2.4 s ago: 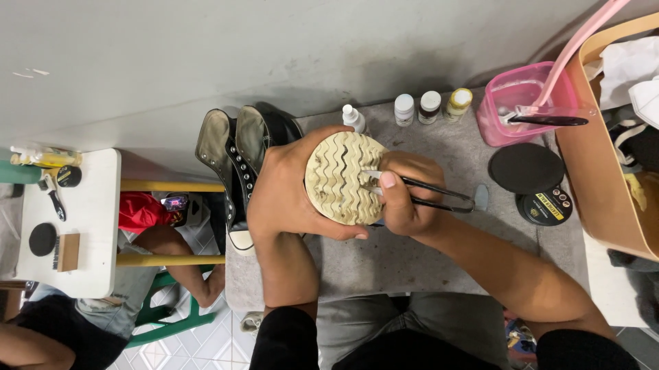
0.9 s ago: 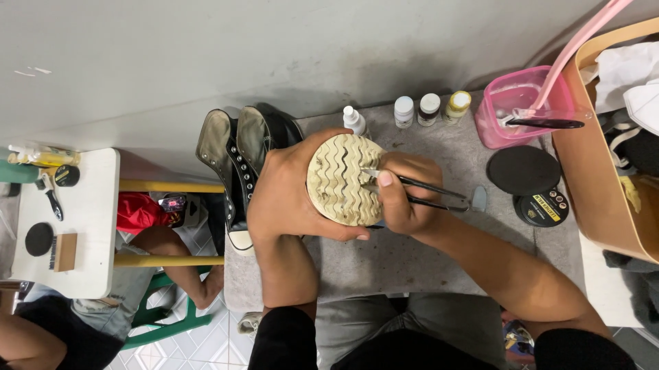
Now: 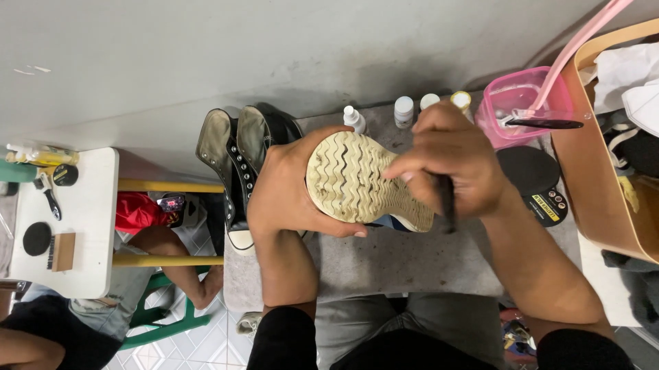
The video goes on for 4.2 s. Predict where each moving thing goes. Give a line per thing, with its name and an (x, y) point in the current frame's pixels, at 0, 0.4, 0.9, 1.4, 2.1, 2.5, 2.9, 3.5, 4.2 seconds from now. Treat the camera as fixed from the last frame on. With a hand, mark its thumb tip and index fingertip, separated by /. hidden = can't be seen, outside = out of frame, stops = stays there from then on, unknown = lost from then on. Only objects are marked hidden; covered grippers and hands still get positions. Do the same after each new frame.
black thread snips: (446, 197) (422, 206) (397, 212) (396, 198) (411, 219) (405, 226) (392, 218) (385, 206) (446, 186)
left hand: (365, 230)/(350, 131) (370, 237)/(353, 135) (370, 238)/(354, 135) (371, 241)/(355, 138) (364, 233)/(351, 135) (373, 246)/(361, 145) (370, 243)/(360, 143) (372, 245)/(360, 143) (349, 245)/(356, 146)
right hand: (408, 167)/(392, 175) (379, 196)/(365, 185) (375, 173)/(376, 188) (380, 161)/(377, 167) (378, 192)/(359, 194) (372, 200)/(379, 199) (381, 182)/(384, 185) (381, 170)/(388, 174) (399, 175)/(391, 176)

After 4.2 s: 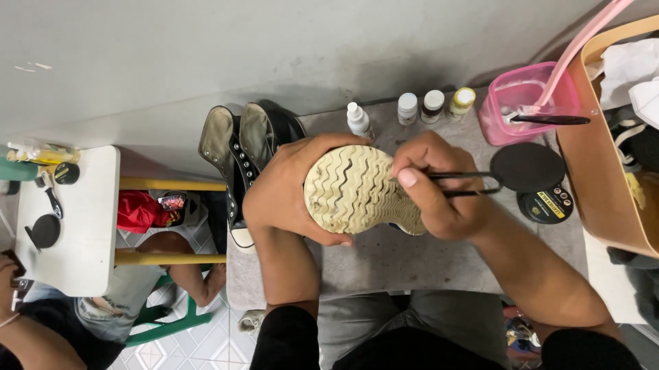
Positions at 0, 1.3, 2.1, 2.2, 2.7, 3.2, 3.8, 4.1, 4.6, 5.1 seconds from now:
blue sneaker with cream zigzag sole: (362, 190) (365, 187) (358, 185) (358, 185) (368, 186) (371, 185) stops
black thread snips: (453, 183) (450, 189) (419, 198) (415, 203) (409, 226) (408, 229) (415, 234) (420, 232) (420, 234) (407, 241)
left hand: (355, 242)/(362, 143) (360, 240)/(365, 139) (357, 239)/(363, 138) (355, 238)/(362, 136) (354, 242)/(366, 145) (361, 241)/(369, 144) (364, 248)/(373, 147) (368, 249)/(372, 148) (366, 250)/(375, 151) (362, 243)/(372, 145)
right hand: (405, 172)/(397, 173) (400, 194)/(408, 190) (383, 204)/(380, 191) (374, 209)/(376, 194) (372, 219)/(374, 236) (370, 218)/(385, 230) (375, 223)/(389, 236) (383, 218)/(378, 237) (382, 219)/(382, 237) (378, 217)/(381, 226)

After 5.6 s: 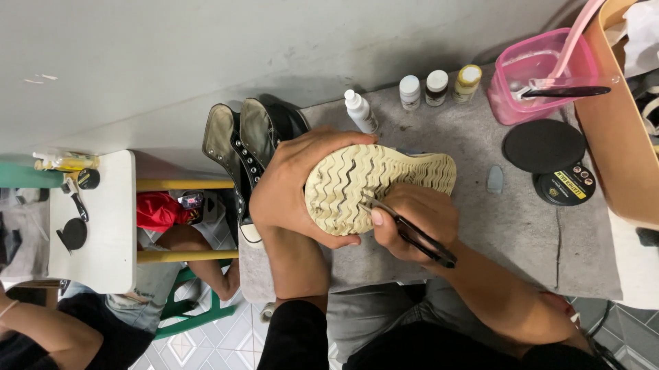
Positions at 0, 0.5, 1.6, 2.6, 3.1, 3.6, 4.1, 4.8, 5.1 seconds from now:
black thread snips: (410, 230) (418, 219) (411, 218) (409, 224) (414, 218) (420, 216) (423, 217) (415, 230) (414, 230)
right hand: (375, 211)/(382, 220) (375, 211)/(388, 222) (372, 202)/(386, 226) (370, 211)/(382, 225) (375, 202)/(392, 224) (376, 204)/(394, 232) (372, 212)/(400, 239) (368, 216)/(382, 245) (369, 211)/(380, 236)

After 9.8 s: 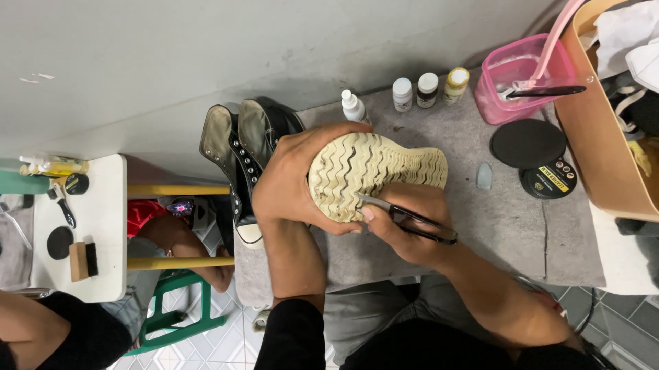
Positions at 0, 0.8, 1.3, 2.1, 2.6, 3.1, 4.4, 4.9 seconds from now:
blue sneaker with cream zigzag sole: (371, 174) (369, 177) (369, 177) (366, 171) (366, 180) (366, 186) (382, 168) (388, 172)
black thread snips: (410, 218) (432, 203) (406, 253) (379, 243) (438, 208) (469, 195) (426, 224) (428, 232)
left hand: (365, 230)/(366, 130) (364, 235)/(364, 132) (370, 234)/(366, 130) (366, 240)/(356, 122) (359, 249)/(360, 129) (354, 238)/(369, 140) (346, 253)/(296, 184) (359, 255)/(320, 194)
right hand: (370, 202)/(378, 230) (388, 204)/(398, 221) (369, 215)/(360, 205) (371, 206)/(379, 213) (414, 176)/(421, 173) (435, 177)/(433, 181) (365, 216)/(367, 195) (371, 206)/(369, 207)

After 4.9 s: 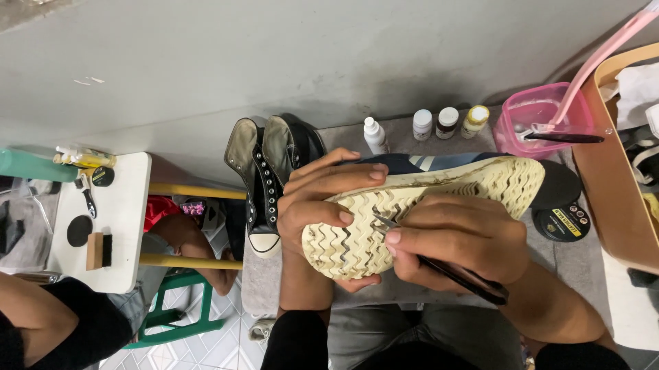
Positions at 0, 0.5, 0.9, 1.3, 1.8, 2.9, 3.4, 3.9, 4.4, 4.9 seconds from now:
black thread snips: (445, 265) (441, 247) (439, 255) (444, 254) (448, 252) (440, 255) (441, 257) (443, 252) (448, 253) (452, 244)
left hand: (377, 279)/(346, 218) (376, 280)/(345, 211) (380, 279)/(347, 213) (385, 273)/(349, 211) (387, 274)/(353, 213) (373, 268)/(353, 216) (365, 265)/(354, 219) (358, 256)/(359, 218) (355, 259)/(361, 224) (359, 263)/(371, 233)
right hand: (392, 234)/(390, 235) (396, 230)/(398, 227) (393, 237)/(394, 231) (394, 231)/(401, 225) (401, 229)/(406, 224) (394, 231)/(391, 227) (392, 236)/(392, 231) (398, 226)/(395, 218) (399, 226)/(396, 220) (406, 220)/(406, 209)

